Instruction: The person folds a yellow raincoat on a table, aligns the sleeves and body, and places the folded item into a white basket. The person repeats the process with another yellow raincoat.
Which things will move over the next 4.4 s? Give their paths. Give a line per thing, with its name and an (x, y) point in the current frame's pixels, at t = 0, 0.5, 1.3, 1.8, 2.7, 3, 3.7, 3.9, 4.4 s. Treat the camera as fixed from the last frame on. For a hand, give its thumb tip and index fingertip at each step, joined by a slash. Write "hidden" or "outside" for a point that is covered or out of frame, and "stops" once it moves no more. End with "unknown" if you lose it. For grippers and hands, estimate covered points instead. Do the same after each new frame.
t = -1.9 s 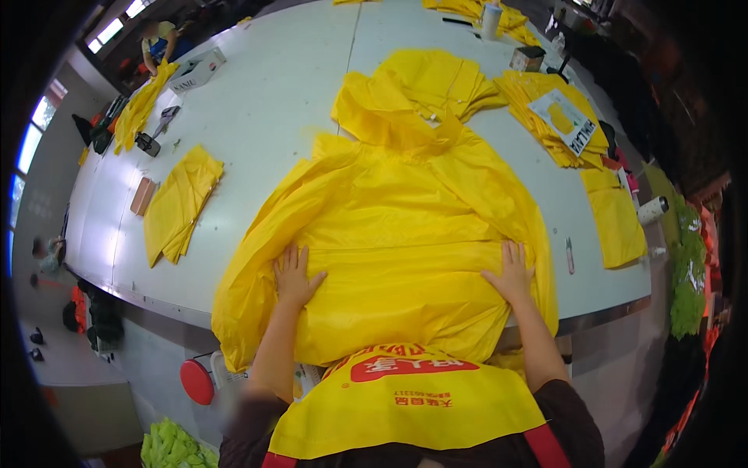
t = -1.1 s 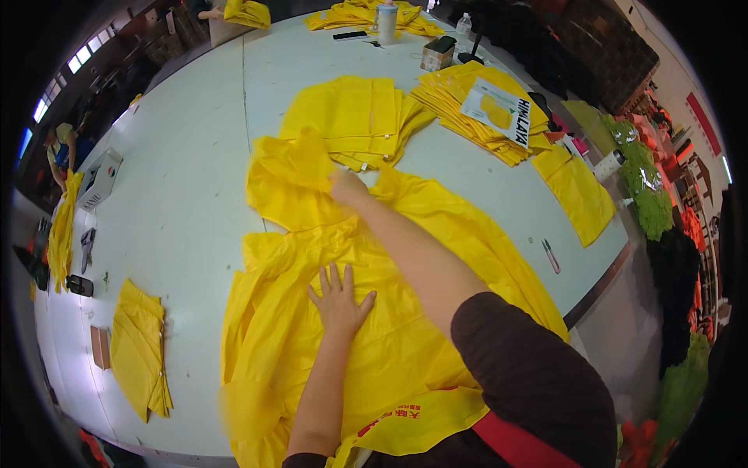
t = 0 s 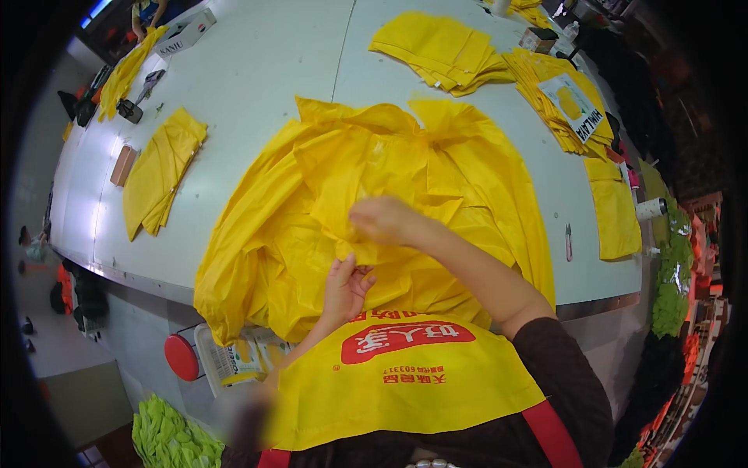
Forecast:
yellow hooded raincoat: (380, 216) (393, 209) (372, 231) (370, 226) (388, 221) (389, 216) (401, 214) (392, 216) (372, 223)
left hand: (345, 259)/(354, 251) (368, 254)/(371, 255) (284, 205)/(285, 203) (396, 255)/(398, 225) (395, 261)/(390, 223) (396, 262)/(391, 222) (395, 263)/(388, 224) (377, 235)/(372, 209) (305, 153)/(295, 155)
right hand: (355, 226)/(351, 219) (351, 263)/(350, 261) (486, 216)/(483, 210) (414, 203)/(409, 192) (450, 172)/(458, 168) (489, 142)/(479, 138) (496, 166)/(498, 155) (504, 168)/(504, 162) (567, 251)/(574, 254)

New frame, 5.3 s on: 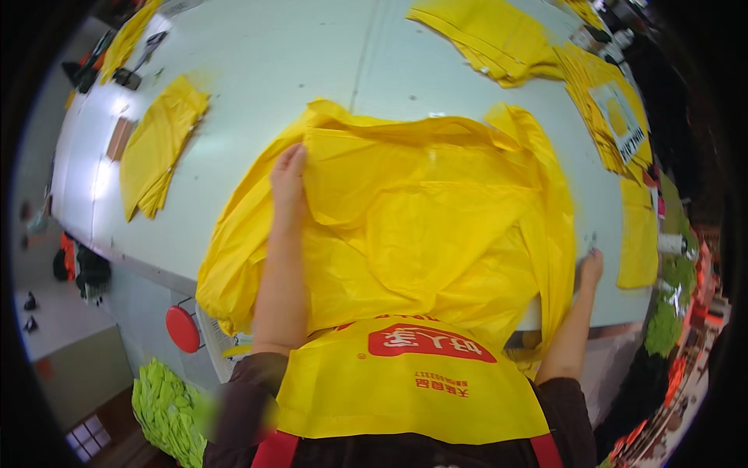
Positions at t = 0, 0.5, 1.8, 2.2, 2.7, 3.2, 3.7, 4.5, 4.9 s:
left hand: (305, 148)/(306, 143) (329, 196)/(320, 188) (390, 199)/(383, 192) (398, 207)/(396, 188) (424, 212)/(417, 207) (418, 201)/(410, 197) (422, 192)/(417, 184) (427, 173)/(424, 163) (429, 168)/(430, 154)
right hand: (593, 251)/(597, 250) (506, 202)/(507, 195) (458, 195)/(470, 193) (429, 236)/(429, 201) (436, 224)/(432, 214) (435, 210)/(438, 205) (438, 195)/(441, 188) (441, 181)/(444, 171) (443, 169)/(442, 159)

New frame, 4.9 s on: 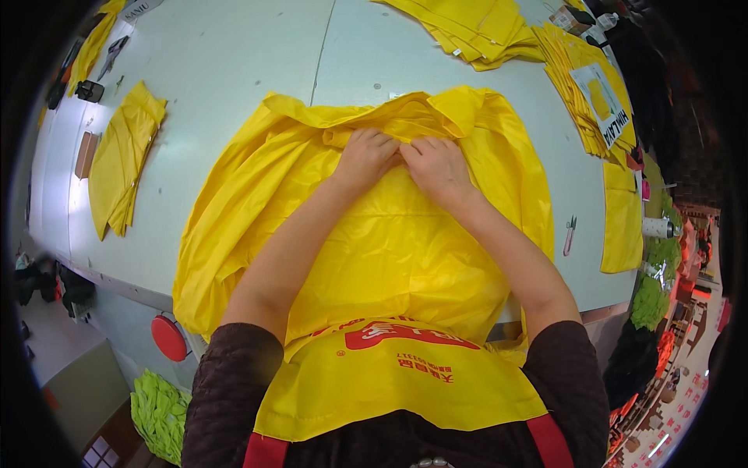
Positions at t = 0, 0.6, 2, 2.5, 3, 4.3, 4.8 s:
yellow hooded raincoat: (376, 216) (372, 207) (363, 189) (377, 189) (381, 187) (390, 192) (389, 190)
left hand: (397, 161)/(398, 146) (406, 135)/(404, 121) (414, 116)/(411, 115) (393, 102)/(383, 104) (434, 126)/(439, 110) (443, 120)/(444, 111) (439, 118)/(437, 109)
right hand: (413, 161)/(411, 151) (412, 114)/(411, 111) (382, 85)/(384, 78) (444, 83)/(445, 83) (449, 86)/(449, 87) (468, 112)/(471, 106) (472, 116)/(476, 110)

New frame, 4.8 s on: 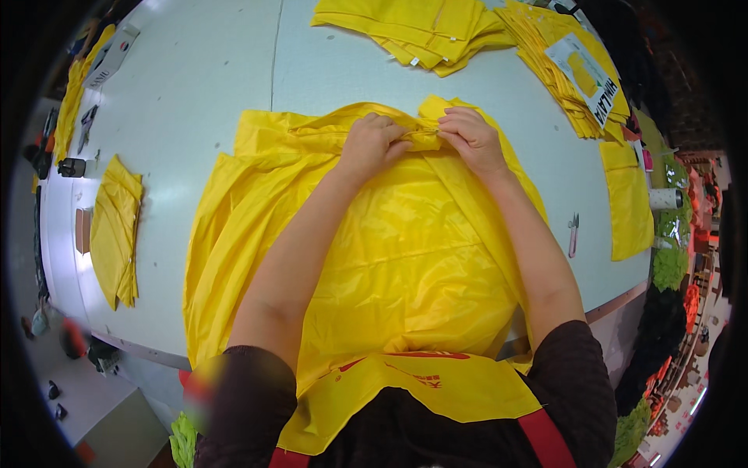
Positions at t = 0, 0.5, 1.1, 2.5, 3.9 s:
yellow hooded raincoat: (368, 234) (370, 230) (381, 201) (376, 196) (380, 213)
left hand: (407, 145)/(403, 135) (415, 150)/(413, 140) (408, 148)/(409, 143) (410, 143)/(398, 138) (433, 143)/(434, 133)
right hand: (443, 134)/(445, 127) (436, 137)/(435, 129) (434, 159)/(432, 154) (429, 150)/(431, 159) (443, 142)/(446, 135)

